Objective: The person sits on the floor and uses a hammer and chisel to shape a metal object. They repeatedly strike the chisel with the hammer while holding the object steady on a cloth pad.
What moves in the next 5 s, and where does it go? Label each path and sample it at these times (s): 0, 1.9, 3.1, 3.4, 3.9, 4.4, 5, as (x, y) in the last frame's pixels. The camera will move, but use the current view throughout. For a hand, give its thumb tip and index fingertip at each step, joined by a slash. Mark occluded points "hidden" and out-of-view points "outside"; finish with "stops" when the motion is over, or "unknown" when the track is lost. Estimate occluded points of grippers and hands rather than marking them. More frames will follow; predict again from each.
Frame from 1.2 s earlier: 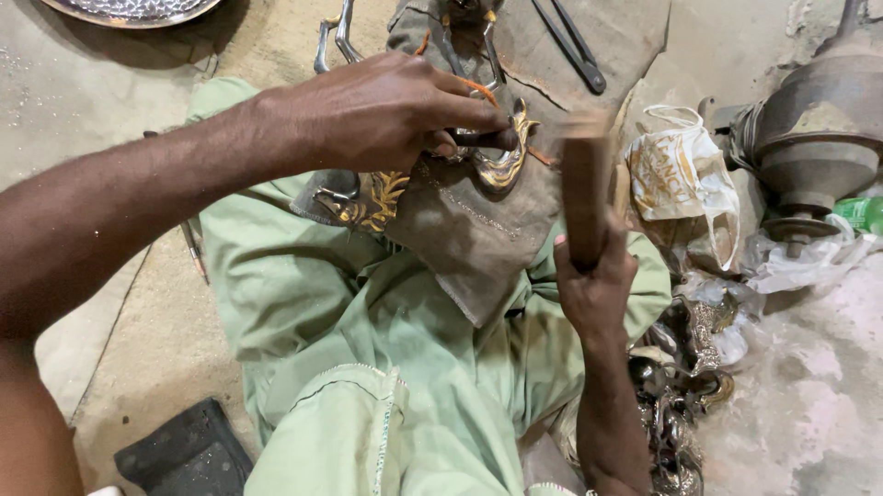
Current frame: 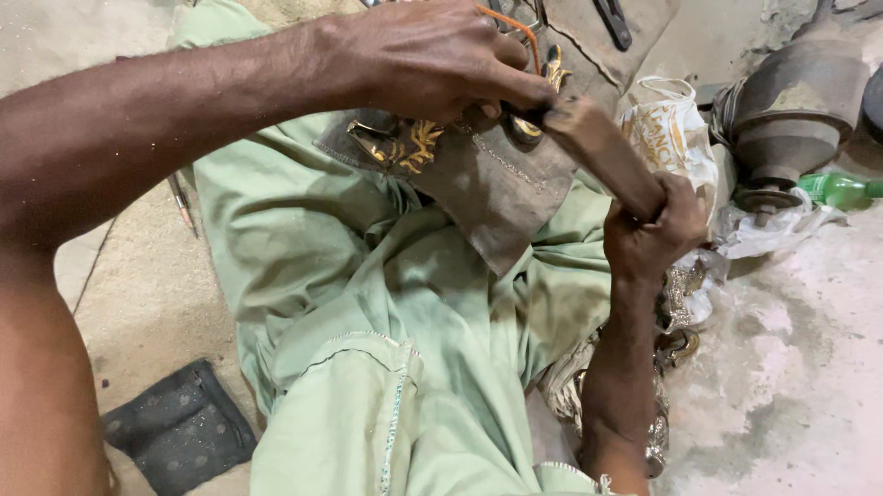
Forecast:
wooden mallet stick: (607, 158) (575, 255) (530, 301) (530, 301) (530, 301) (626, 216) outside
dark-handled chisel: (524, 106) outside outside outside outside (479, 42) (487, 42)
orange cord: (513, 26) (513, 26) outside outside (485, 40) (492, 102) (492, 102)
left hand: (501, 122)/(564, 108) outside outside outside outside (461, 75)/(492, 18) (473, 79)/(502, 23)
right hand: (627, 175)/(649, 178) (535, 286)/(557, 266) (547, 227)/(553, 220) (502, 209)/(514, 200) (524, 229)/(540, 204) (564, 256)/(580, 229) (617, 160)/(635, 88)

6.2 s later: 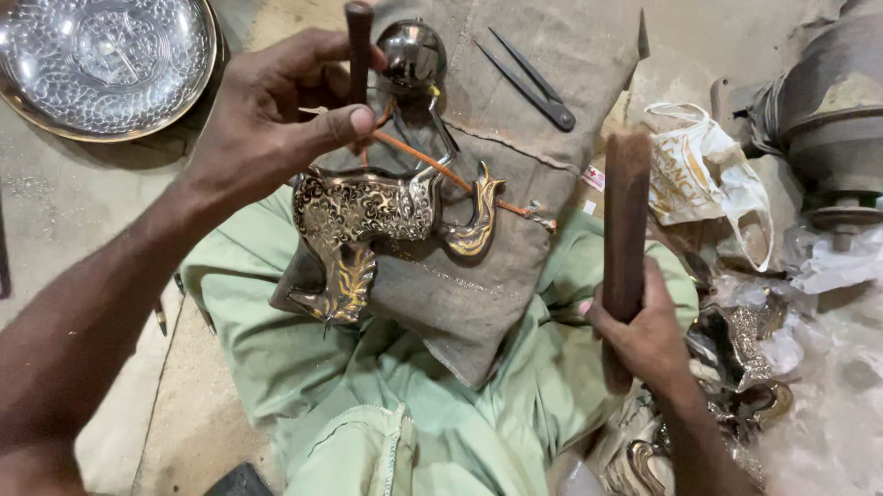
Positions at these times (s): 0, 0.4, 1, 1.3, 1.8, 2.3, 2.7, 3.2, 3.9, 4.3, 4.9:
engraved metal horse figurine: (364, 208) (396, 201) (360, 201) (334, 240) (401, 249) (425, 267) (314, 455) (371, 423) (414, 380) (367, 461) (367, 461)
wooden mallet stick: (624, 248) (546, 361) (546, 362) (546, 362) (546, 362) (546, 362) (546, 362) (546, 362) (546, 362) (538, 312) (603, 270)
dark-handled chisel: (359, 69) (409, 162) (338, 60) (270, 15) (306, 58) (343, 143) (228, 339) (326, 343) (384, 324) (346, 305) (426, 327)
orange cord: (428, 161) (428, 161) (488, 152) (442, 78) (480, 45) (479, 28) (459, 73) (450, 122) stops
left hand: (382, 121)/(389, 69) (388, 227)/(383, 151) (344, 209)/(327, 112) (317, 184)/(285, 76) (368, 171)/(350, 81) (402, 211)/(364, 167) (322, 407)/(268, 350) (385, 400)/(365, 332) (422, 371)/(406, 295) (356, 328)/(364, 295) (427, 363)/(438, 305)
right hand: (584, 306)/(617, 271) (539, 342)/(556, 312) (506, 212)/(526, 163) (431, 136)/(444, 48) outside (496, 13)/outside (513, 101)/(515, 62) (582, 216)/(610, 186) (590, 259)/(627, 226) (519, 318)/(549, 286) (622, 311)/(644, 258)

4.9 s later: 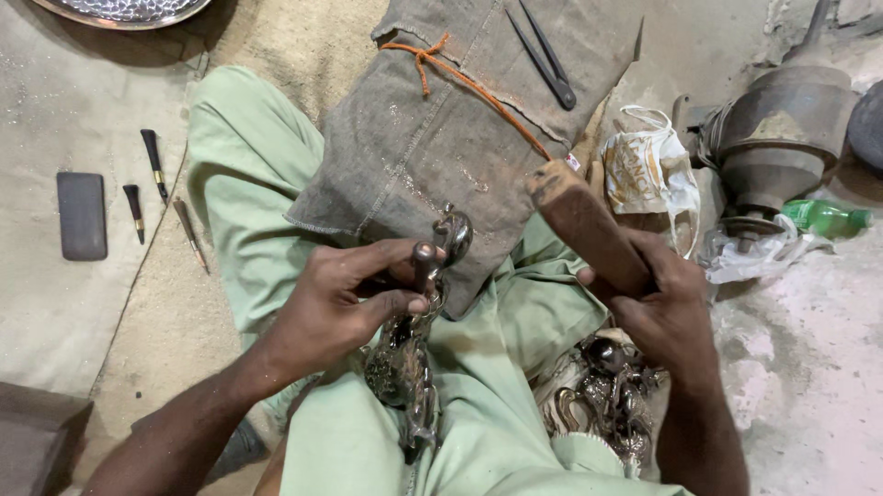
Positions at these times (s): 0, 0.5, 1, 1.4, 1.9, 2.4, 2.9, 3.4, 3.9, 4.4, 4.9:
wooden mallet stick: (593, 231) (608, 145) (553, 202) (631, 114) (662, 110) (650, 115) (601, 181) (588, 205) (596, 217) (588, 177) (558, 211)
dark-handled chisel: (422, 269) (425, 274) (427, 272) (421, 274) (423, 277) (420, 279) (421, 279) (420, 279) (423, 283) stops
left hand: (419, 301)/(436, 250) (405, 304)/(427, 250) (411, 305)/(428, 254) (408, 305)/(429, 256) (404, 305)/(426, 253) (405, 309)/(426, 261) (401, 305)/(421, 266) (402, 303)/(427, 263) (401, 302)/(427, 264) (410, 302)/(427, 272) (402, 300)/(425, 276)
right hand: (583, 280)/(609, 237) (628, 277)/(627, 216) (645, 248)/(638, 192) (637, 231)/(639, 177) (634, 218)/(643, 177) (630, 218)/(642, 173) (628, 220)/(643, 172) (639, 216)/(648, 177) (652, 226)/(653, 186) (647, 224)/(655, 180) (657, 231)/(651, 190)

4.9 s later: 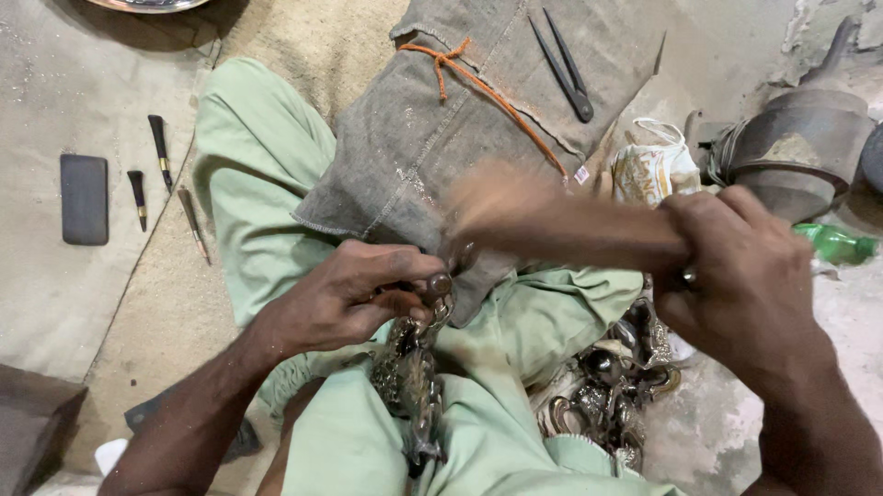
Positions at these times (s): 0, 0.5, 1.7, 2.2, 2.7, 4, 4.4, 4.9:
wooden mallet stick: (579, 227) (580, 263) (553, 216) (570, 244) (562, 266) (637, 259) (639, 266) (547, 295)
left hand: (409, 303)/(433, 281) (405, 297)/(440, 279) (422, 310)/(442, 262) (420, 322)/(451, 266) (404, 332)/(446, 276) (400, 332)/(449, 280) (390, 327)/(447, 281) (384, 324)/(449, 280)
right hand: (671, 248)/(668, 207) (674, 249)/(668, 211) (631, 264)/(634, 208) (630, 299)/(635, 253) (643, 294)/(639, 249) (625, 305)/(631, 280) (623, 306)/(625, 279) (632, 315)/(634, 278)

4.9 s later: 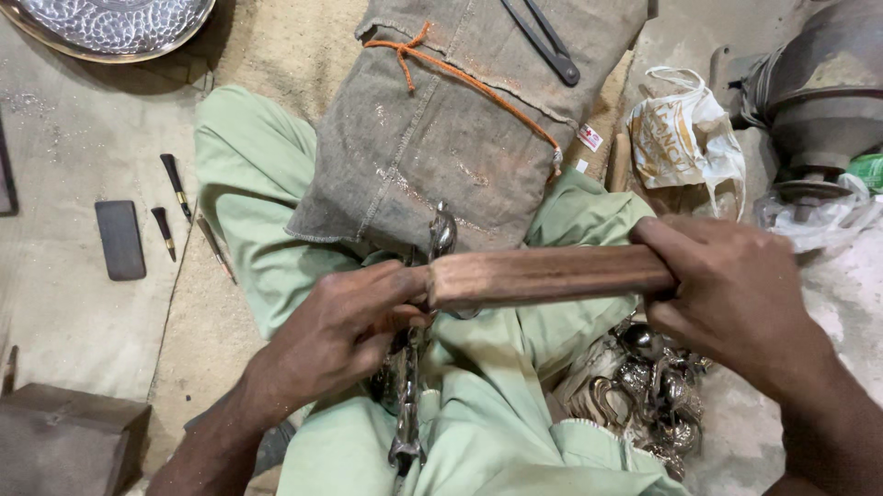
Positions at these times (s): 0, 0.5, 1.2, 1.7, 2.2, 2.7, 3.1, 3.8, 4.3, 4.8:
wooden mallet stick: (559, 274) (575, 255) (683, 147) (631, 139) (624, 125) (555, 187) (626, 163) (622, 225) (582, 203) (569, 201)
dark-handled chisel: (426, 300) (413, 284) (445, 269) (421, 271) (427, 270) (427, 271) (427, 274) (432, 271) (434, 269) (443, 248)
left hand: (388, 323)/(443, 272) (402, 309)/(429, 262) (412, 298)/(443, 248) (407, 301)/(421, 247) (408, 301)/(427, 250) (398, 301)/(427, 249) (399, 300)/(427, 248) (403, 297)/(437, 254) (411, 297)/(439, 258) (433, 285)/(454, 224)
right hand: (655, 285)/(651, 244) (654, 284)/(655, 239) (637, 233)/(648, 194) (632, 223)/(650, 185) (639, 219)/(649, 166) (634, 220)/(633, 174) (637, 235)/(644, 187) (645, 261)/(645, 211) (645, 248)/(642, 189) (637, 242)/(631, 179)

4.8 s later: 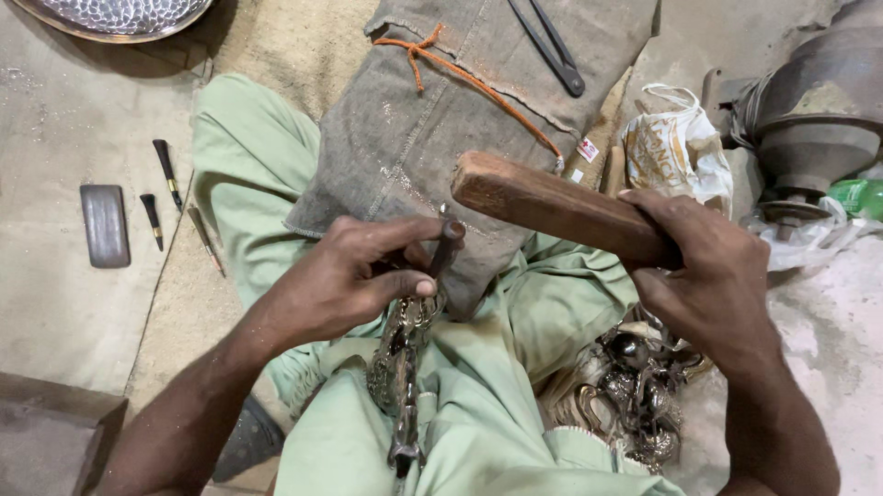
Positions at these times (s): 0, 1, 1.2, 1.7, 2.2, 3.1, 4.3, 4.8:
wooden mallet stick: (568, 211) (584, 214) (598, 186) (576, 220) (576, 223) (601, 213) (537, 223) (552, 219)
dark-handled chisel: (444, 251) (452, 257) (452, 254) (456, 256) (456, 256) (460, 258) (447, 281) (445, 278)
left hand: (432, 288)/(456, 228) (433, 298)/(459, 237) (433, 293)/(458, 236) (437, 292)/(472, 236) (435, 288)/(474, 233) (440, 289)/(481, 236) (441, 315)/(446, 260) (433, 309)/(448, 253)
right hand: (632, 255)/(631, 193) (628, 232)/(643, 202) (623, 227)/(644, 189) (629, 227)/(649, 194) (625, 231)/(649, 197) (632, 227)/(650, 200) (581, 278)/(595, 228) (606, 269)/(605, 216)

